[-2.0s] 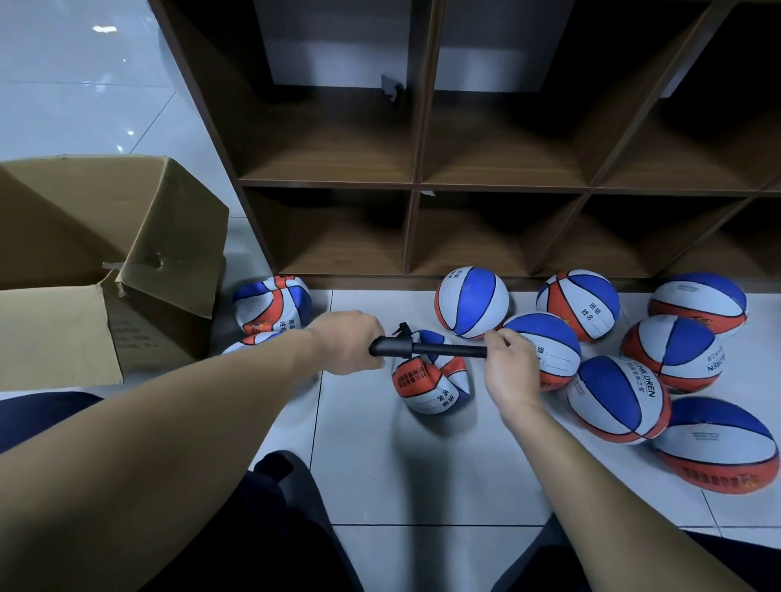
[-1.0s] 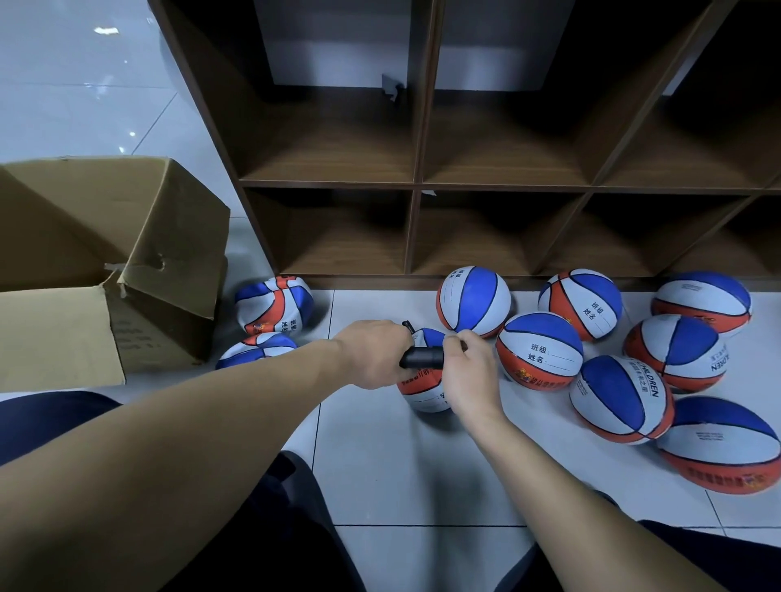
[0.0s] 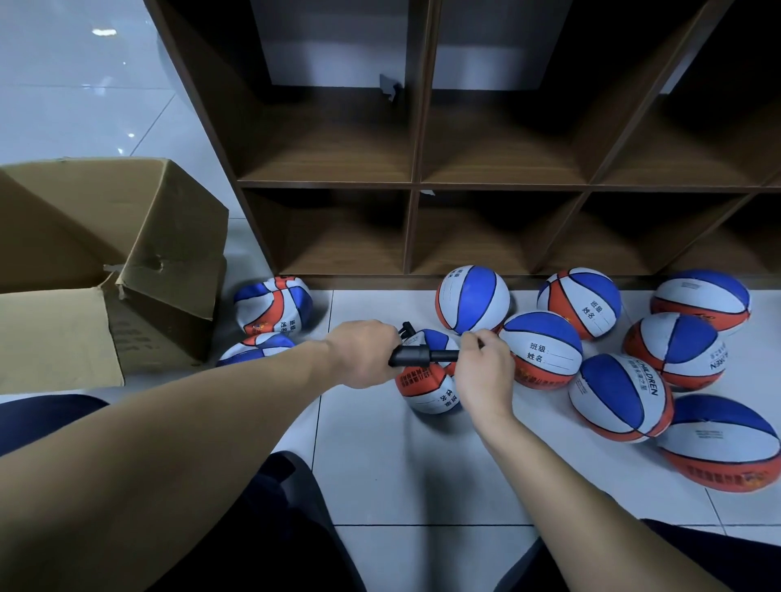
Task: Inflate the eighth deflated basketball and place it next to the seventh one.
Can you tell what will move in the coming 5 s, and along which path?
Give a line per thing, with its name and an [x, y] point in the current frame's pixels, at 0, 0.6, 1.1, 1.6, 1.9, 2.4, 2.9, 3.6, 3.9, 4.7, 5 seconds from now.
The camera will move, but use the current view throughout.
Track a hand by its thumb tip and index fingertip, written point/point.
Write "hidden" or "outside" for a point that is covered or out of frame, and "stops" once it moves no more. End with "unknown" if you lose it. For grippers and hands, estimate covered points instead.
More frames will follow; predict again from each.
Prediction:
black hand air pump: [414, 355] [420, 354] [400, 346] [420, 359] [420, 358] [400, 348] [417, 358] [401, 351] [407, 353] [419, 364] [397, 354]
left hand: [396, 360]/[380, 361] [410, 365]/[390, 362] [388, 355]/[375, 353] [411, 366]/[392, 363] [412, 369]/[392, 364] [387, 359]/[369, 357] [398, 362]/[381, 364] [381, 361]/[370, 360] [382, 357]/[371, 361] [394, 367]/[384, 368] [373, 359]/[367, 361]
right hand: [473, 341]/[470, 359] [456, 335]/[455, 357] [495, 334]/[494, 352] [456, 341]/[453, 361] [453, 339]/[452, 361] [503, 336]/[503, 354] [464, 341]/[461, 360] [503, 338]/[506, 356] [489, 343]/[488, 359] [452, 352]/[453, 372] [498, 354]/[500, 365]

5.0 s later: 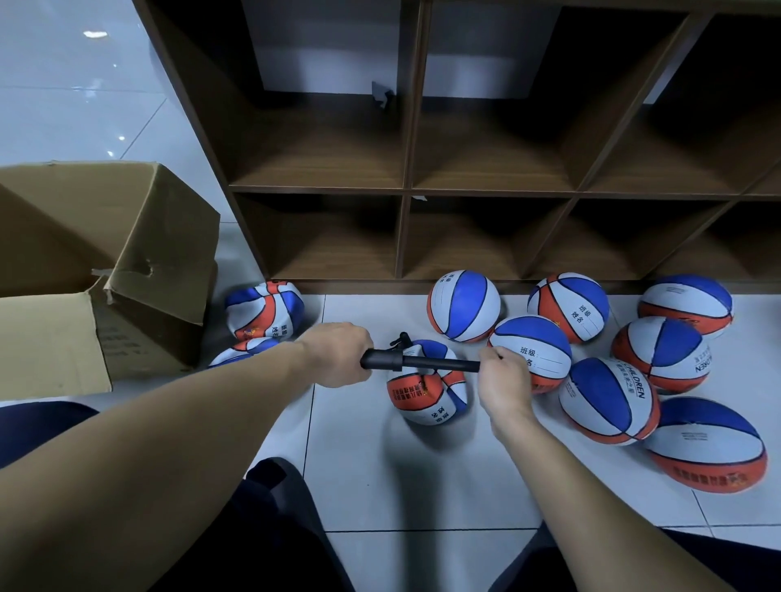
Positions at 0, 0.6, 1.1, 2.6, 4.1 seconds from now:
black hand air pump: [388, 359] [411, 370] [404, 362] stops
left hand: [364, 363]/[358, 366] [389, 374]/[376, 375] [385, 369]/[370, 368] [380, 363]/[366, 362] [378, 361]/[367, 363]
right hand: [488, 358]/[489, 369] [441, 352]/[439, 372] [458, 349]/[453, 365] [495, 343]/[497, 361] [490, 349]/[491, 365]

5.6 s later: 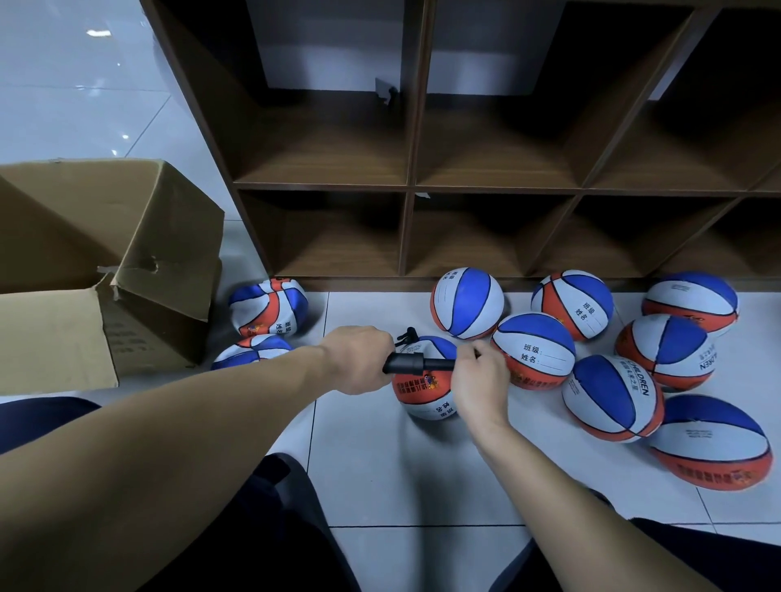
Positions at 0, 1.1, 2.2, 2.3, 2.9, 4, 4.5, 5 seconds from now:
black hand air pump: [408, 363] [394, 366] [390, 359] [391, 362] [418, 371] [415, 373] [414, 366] [404, 361]
left hand: [385, 366]/[374, 368] [372, 370]/[361, 372] [370, 364]/[359, 364] [371, 369]/[359, 368] [401, 376]/[385, 379] [392, 373]/[380, 374] [396, 371]/[379, 370] [382, 363]/[371, 366]
right hand: [468, 352]/[463, 367] [479, 364]/[480, 376] [490, 356]/[489, 370] [492, 360]/[496, 372] [449, 355]/[446, 371] [453, 363]/[452, 380] [453, 356]/[452, 373] [486, 354]/[484, 370]

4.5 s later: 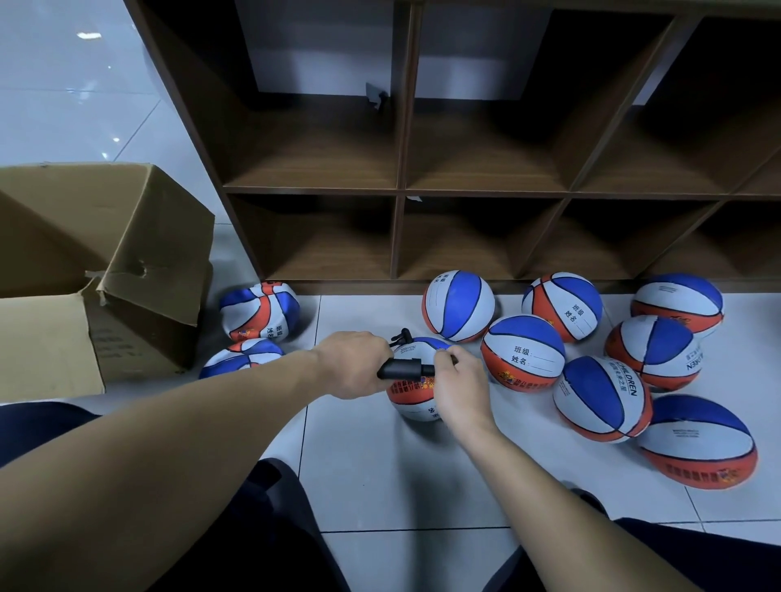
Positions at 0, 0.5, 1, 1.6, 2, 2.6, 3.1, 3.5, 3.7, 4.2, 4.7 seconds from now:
black hand air pump: [404, 369] [394, 364] [406, 376] [389, 361] [409, 366] [411, 361] [401, 364] [410, 368] [411, 369] [392, 357] [411, 368]
left hand: [386, 374]/[370, 373] [373, 367]/[362, 369] [386, 378]/[375, 380] [366, 367]/[356, 369] [386, 371]/[372, 373] [390, 367]/[376, 368] [377, 367]/[366, 369] [386, 371]/[377, 372] [388, 372]/[376, 373] [369, 362]/[360, 364] [389, 373]/[379, 375]
right hand: [443, 358]/[442, 375] [476, 357]/[473, 372] [440, 364]/[435, 381] [491, 353]/[490, 367] [461, 351]/[455, 369] [459, 348]/[460, 365] [469, 353]/[466, 370] [440, 355]/[432, 370] [440, 354]/[433, 370] [485, 346]/[483, 362] [442, 352]/[431, 364]

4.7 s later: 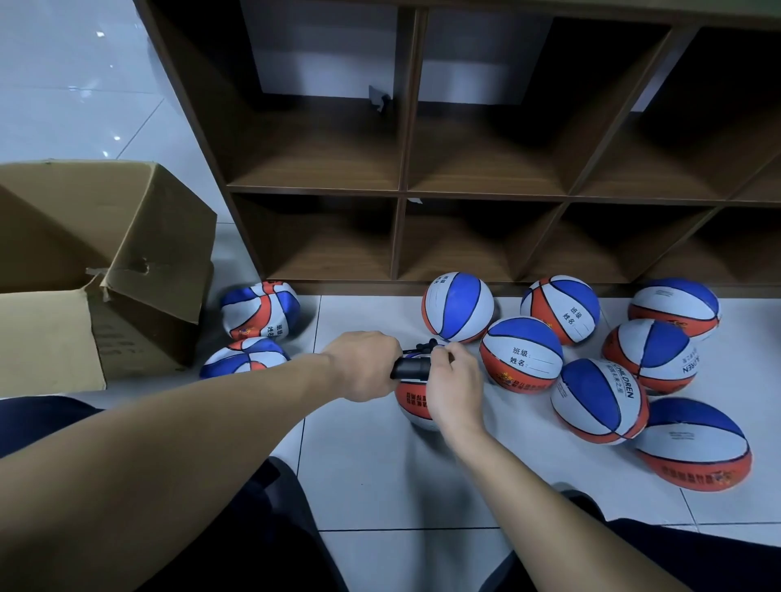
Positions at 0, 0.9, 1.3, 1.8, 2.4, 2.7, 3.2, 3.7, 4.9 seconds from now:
black hand air pump: [411, 367] [396, 356] [411, 372] [400, 365] [401, 371] [411, 369] [405, 361] [402, 361] [392, 349]
left hand: [390, 372]/[379, 374] [372, 355]/[364, 360] [388, 371]/[378, 377] [386, 369]/[372, 371] [374, 370]/[367, 376] [390, 368]/[381, 373] [385, 362]/[373, 365] [379, 362]/[370, 367] [377, 355]/[365, 359]
right hand: [442, 352]/[431, 363] [478, 348]/[475, 364] [442, 358]/[432, 371] [469, 355]/[464, 368] [450, 361]/[439, 373] [441, 356]/[434, 369] [470, 351]/[467, 367] [464, 347]/[462, 365] [492, 334]/[492, 349]

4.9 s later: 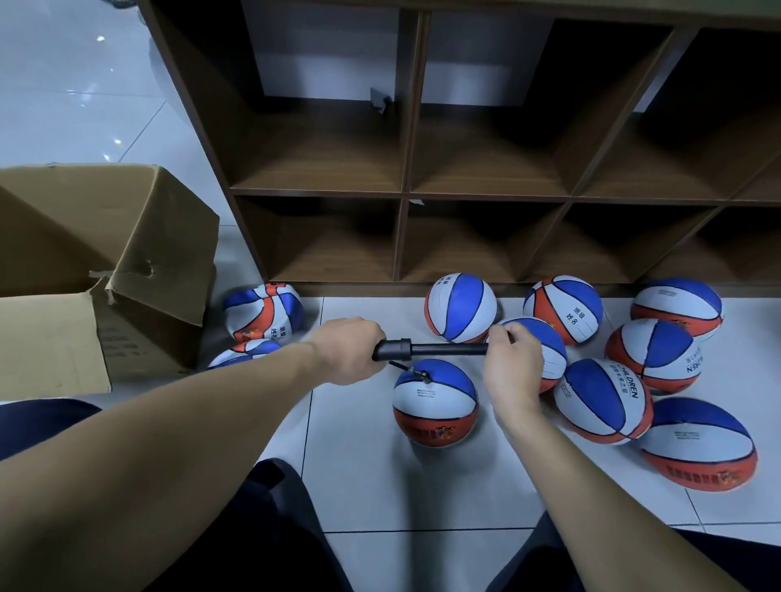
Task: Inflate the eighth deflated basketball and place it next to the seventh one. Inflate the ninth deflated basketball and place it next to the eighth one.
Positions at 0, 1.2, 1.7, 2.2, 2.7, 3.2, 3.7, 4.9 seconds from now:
black hand air pump: [397, 350] [396, 348] [407, 358] [387, 323] [296, 257] [275, 250] [252, 254] [349, 348]
red, white and blue basketball: [436, 403] [432, 401] [424, 397] [419, 393] [352, 304] [358, 305] [344, 309] [344, 309]
crumpled red, white and blue basketball: [246, 354] [246, 354] [246, 354] [246, 354] [246, 354] [246, 354] [235, 366] [360, 404]
left hand: [381, 356]/[370, 361] [392, 368]/[370, 371] [416, 379]/[405, 394] [391, 358]/[380, 362] [293, 287]/[277, 282] [259, 276]/[253, 269] [235, 277]/[230, 270] [347, 373]/[336, 379]
right hand: [496, 335]/[497, 351] [427, 418]/[450, 369] [403, 429]/[424, 367] [397, 430]/[422, 359] [332, 339]/[363, 280] [365, 336]/[376, 280] [245, 418]/[251, 391] [406, 430]/[395, 425]

